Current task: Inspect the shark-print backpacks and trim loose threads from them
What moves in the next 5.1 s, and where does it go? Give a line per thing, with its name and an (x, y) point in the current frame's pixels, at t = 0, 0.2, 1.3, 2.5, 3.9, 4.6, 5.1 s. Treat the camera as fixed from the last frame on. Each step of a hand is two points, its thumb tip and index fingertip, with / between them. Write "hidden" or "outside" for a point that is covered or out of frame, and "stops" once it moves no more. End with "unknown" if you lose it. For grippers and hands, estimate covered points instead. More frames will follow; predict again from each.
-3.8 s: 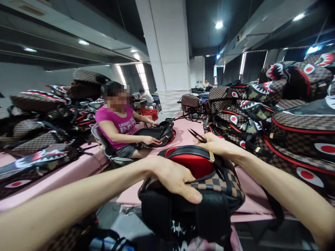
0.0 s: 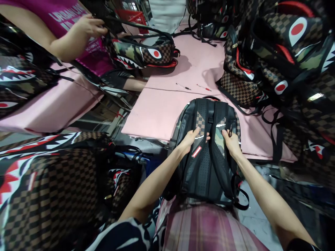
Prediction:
checkered shark-print backpack with black padded back: (208, 152) (206, 155) (204, 154) (205, 152) (207, 154) (212, 159) (210, 134)
small black thread snips: (230, 132) (230, 146) (208, 175) (186, 175) (242, 164) (256, 146) (250, 122)
left hand: (201, 128)/(207, 134) (196, 154)/(201, 153) (181, 175)/(180, 164) (177, 173)/(178, 177) (225, 153)/(222, 156) (215, 123)/(215, 126) (229, 86)/(232, 84)
right hand: (224, 130)/(223, 135) (223, 144)/(223, 147) (199, 179)/(202, 180) (190, 176)/(188, 172) (232, 172)/(230, 168) (243, 146)/(243, 147) (242, 123)/(243, 128)

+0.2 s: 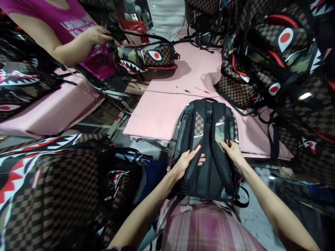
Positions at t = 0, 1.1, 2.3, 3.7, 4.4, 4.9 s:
checkered shark-print backpack with black padded back: (207, 152) (205, 151) (206, 149) (208, 150) (212, 155) (210, 132)
small black thread snips: (229, 143) (209, 171) (188, 171) (241, 159) (253, 142) (247, 121)
left hand: (197, 150)/(201, 151) (182, 171)/(182, 160) (179, 169)/(179, 173) (224, 149)/(222, 152) (215, 120)/(214, 124) (227, 88)/(229, 86)
right hand: (222, 142)/(222, 144) (200, 174)/(203, 175) (191, 172)/(189, 169) (232, 166)/(229, 164) (241, 142)/(241, 143) (239, 122)/(241, 127)

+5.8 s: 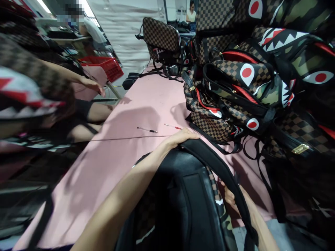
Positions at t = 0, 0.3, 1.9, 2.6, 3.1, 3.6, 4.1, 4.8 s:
checkered shark-print backpack with black padded back: (178, 208) (183, 212) (168, 248) outside (168, 244) (162, 230) (167, 238) outside
small black thread snips: (236, 178) (243, 183) (249, 193) (214, 188) (185, 184) (177, 194) (195, 167) (183, 224)
left hand: (201, 138)/(191, 143) (203, 139)/(194, 145) (91, 176)/(107, 176) (95, 175)/(103, 173) (149, 151)/(157, 148) (160, 147)/(161, 149) (165, 173)/(164, 172) (177, 188)/(166, 187)
right hand: (232, 183)/(230, 186) (232, 185)/(228, 189) (233, 193)/(234, 196) unknown

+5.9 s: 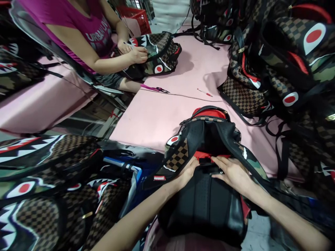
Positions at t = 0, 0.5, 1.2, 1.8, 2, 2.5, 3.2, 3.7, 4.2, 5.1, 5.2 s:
checkered shark-print backpack with black padded back: (205, 178) (204, 177) (205, 181) (210, 186) (208, 184) (209, 184) (207, 182) (208, 182) (208, 179) (207, 177) (206, 177)
small black thread snips: (220, 172) hidden hidden hidden hidden (215, 162) hidden hidden (217, 167) (214, 160) (213, 160)
left hand: (200, 165)/(201, 169) (199, 164)/(199, 170) (202, 157)/(206, 154) (208, 158)/(211, 158) (210, 156)/(208, 159) (206, 157)/(205, 159) (203, 153)/(203, 157) (201, 152)/(203, 156) (198, 174)/(208, 170) (196, 173)/(208, 168) (195, 173)/(207, 168)
right hand: (215, 170)/(212, 158) (211, 158)/(210, 158) (210, 157)/(208, 156) (218, 158)/(215, 157) (222, 155)/(220, 153) (221, 160)/(219, 156) (214, 155)/(213, 156) (212, 155)/(212, 158) (223, 166)/(218, 165) (217, 163)/(214, 160) (216, 163)/(213, 160)

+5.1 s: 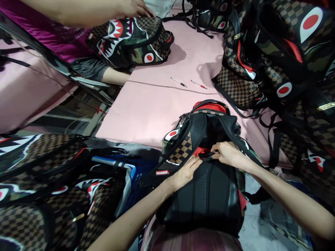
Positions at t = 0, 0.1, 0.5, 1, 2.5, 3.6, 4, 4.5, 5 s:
small black thread snips: (210, 153) (209, 153) (211, 153) (211, 152) (216, 148) (235, 136) (225, 141) (223, 147) (227, 129)
left hand: (192, 167)/(204, 161) (192, 167)/(204, 161) (192, 167)/(203, 161) (194, 167)/(204, 162) (206, 152)/(205, 154) (204, 157)/(205, 157) (206, 135)/(205, 138) (210, 133)/(209, 135) (205, 135)/(206, 138)
right hand: (214, 156)/(210, 154) (212, 156)/(209, 154) (216, 155)/(213, 153) (211, 155)/(208, 153) (219, 153)/(219, 147) (226, 139)/(227, 133) (222, 141)/(218, 144) (224, 145)/(219, 148) (224, 134)/(223, 124)

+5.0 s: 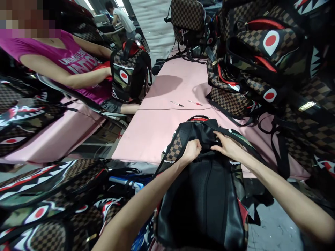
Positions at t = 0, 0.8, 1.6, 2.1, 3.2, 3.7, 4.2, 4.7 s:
checkered shark-print backpack with black padded back: (202, 187) (201, 184) (201, 185) (202, 184) (201, 184) (201, 184) (198, 182) (197, 182)
small black thread snips: (217, 140) (210, 143) (218, 152) (217, 146) (209, 143) (207, 143) (210, 141) (202, 145)
left hand: (199, 148)/(200, 150) (202, 148)/(201, 149) (202, 144)/(203, 147) (200, 148)/(199, 147) (200, 146)/(201, 149) (200, 145)/(202, 146) (193, 165)/(199, 157) (192, 168)/(198, 159)
right hand: (215, 145)/(212, 135) (210, 143)/(208, 145) (213, 157)/(215, 154) (213, 150)/(213, 145) (211, 143)/(209, 144) (211, 142)/(209, 145) (213, 143)/(209, 139) (204, 145)/(202, 147)

